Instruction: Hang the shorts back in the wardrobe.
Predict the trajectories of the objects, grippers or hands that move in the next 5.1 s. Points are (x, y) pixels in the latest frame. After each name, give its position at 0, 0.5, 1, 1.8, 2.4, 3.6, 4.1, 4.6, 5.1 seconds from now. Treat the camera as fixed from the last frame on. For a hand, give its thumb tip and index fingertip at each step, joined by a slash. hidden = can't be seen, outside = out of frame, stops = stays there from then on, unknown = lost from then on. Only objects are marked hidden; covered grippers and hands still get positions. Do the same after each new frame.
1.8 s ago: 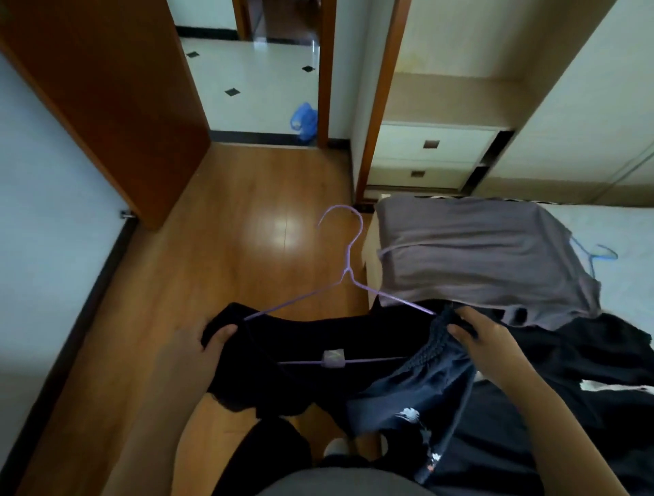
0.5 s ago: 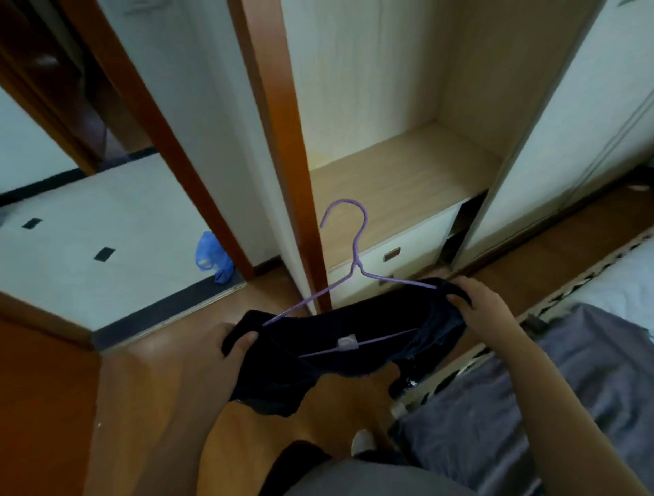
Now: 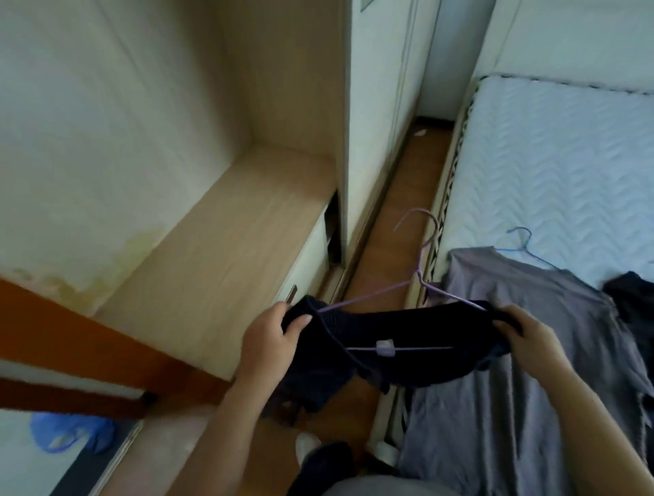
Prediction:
dark navy printed shorts on a purple hanger: (383, 356) (307, 231) (249, 51) outside outside outside hidden hidden hidden
left hand: (305, 307)/(296, 310) (226, 180)/(215, 185) (76, 11)/(59, 20) outside unknown
right hand: (497, 324)/(493, 318) (416, 209)/(416, 213) outside/(323, 21) outside unknown

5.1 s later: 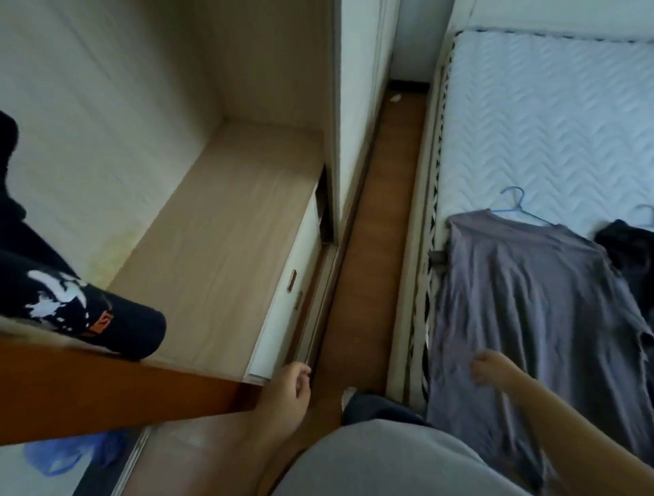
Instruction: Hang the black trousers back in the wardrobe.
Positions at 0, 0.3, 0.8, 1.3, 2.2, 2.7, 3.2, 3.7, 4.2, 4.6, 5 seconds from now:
black drawstring trousers on a blue hanger: (631, 261) (631, 261) (631, 261) (631, 261) (631, 261) (631, 261) (631, 261) outside outside outside outside
left hand: (306, 373)/(314, 366) (311, 424)/(316, 412) outside outside outside outside outside (624, 276)/(597, 258) outside outside outside
right hand: (474, 368)/(470, 373) outside outside outside outside outside outside outside outside outside outside

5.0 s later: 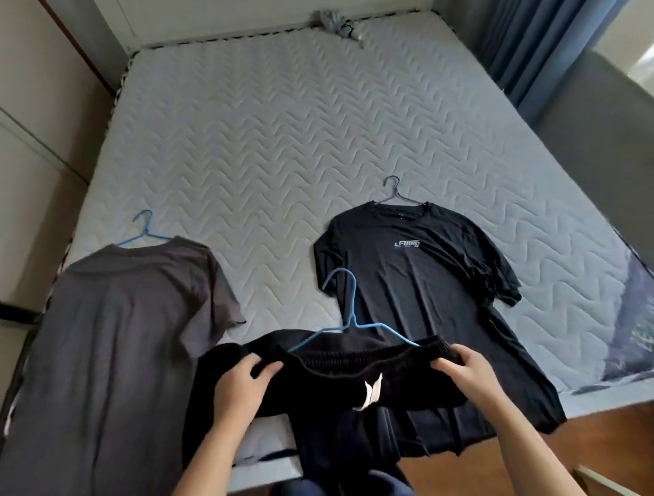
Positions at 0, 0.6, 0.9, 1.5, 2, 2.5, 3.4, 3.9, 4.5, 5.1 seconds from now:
black drawstring trousers on a blue hanger: (337, 409) (308, 484) outside outside outside outside outside outside outside outside
left hand: (279, 360)/(263, 361) outside outside unknown
right hand: (431, 364)/(438, 367) (379, 435)/(388, 429) outside outside outside outside outside outside outside unknown

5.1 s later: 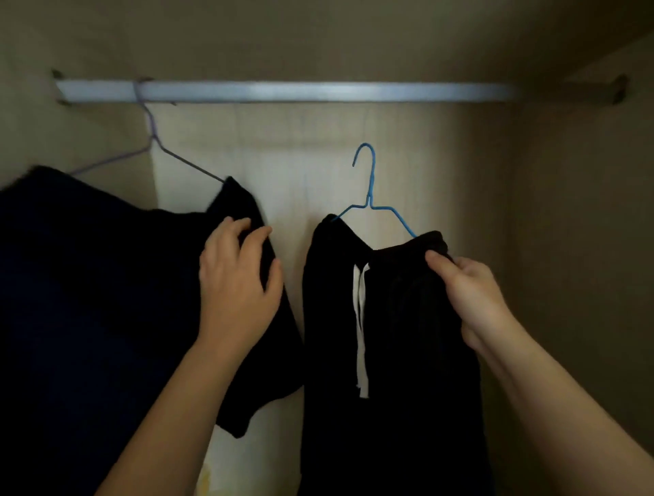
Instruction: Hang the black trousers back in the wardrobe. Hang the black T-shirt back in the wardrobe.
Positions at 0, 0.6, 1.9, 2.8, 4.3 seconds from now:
dark navy printed shorts on a purple hanger: (123, 317) (135, 324) (152, 314) (140, 413) hidden
black drawstring trousers on a blue hanger: (388, 384) (315, 310) (247, 324) (286, 407) hidden
left hand: (275, 257)/(264, 228) (85, 221)/(38, 176) (141, 220)/(119, 174) outside unknown
right hand: (423, 251)/(414, 267) (337, 157)/(328, 187) (250, 200)/(265, 209) outside unknown

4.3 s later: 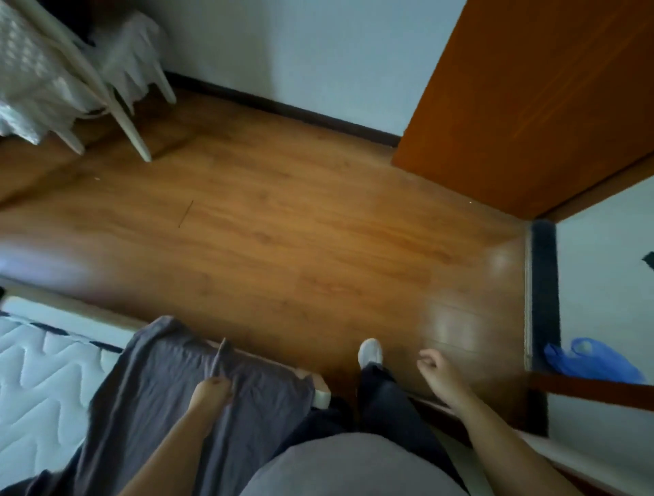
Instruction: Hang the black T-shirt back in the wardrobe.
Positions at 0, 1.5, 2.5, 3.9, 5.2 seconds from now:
left hand: (226, 386)/(232, 391) (105, 273)/(115, 276) outside outside outside
right hand: (418, 359)/(417, 353) (220, 145)/(223, 150) outside outside outside

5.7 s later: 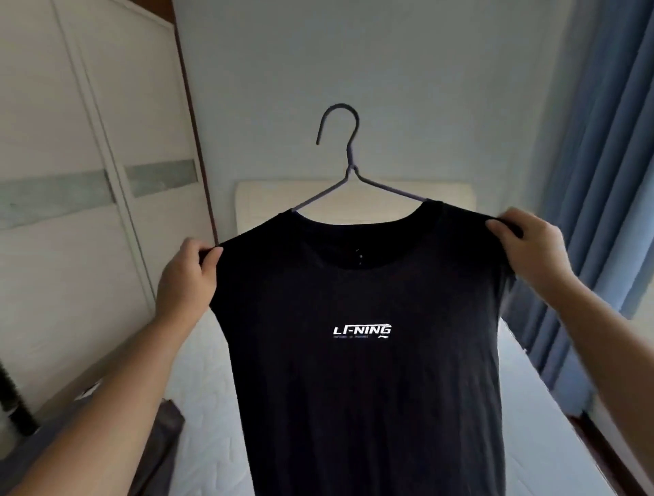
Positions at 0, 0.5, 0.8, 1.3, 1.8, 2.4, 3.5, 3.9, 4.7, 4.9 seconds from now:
black Li-Ning T-shirt on a purple hanger: (363, 378) (231, 427) outside hidden hidden hidden outside outside outside outside
left hand: (215, 245)/(207, 250) outside unknown
right hand: (489, 220)/(489, 230) (328, 241)/(336, 251) (31, 357)/(45, 367) outside unknown

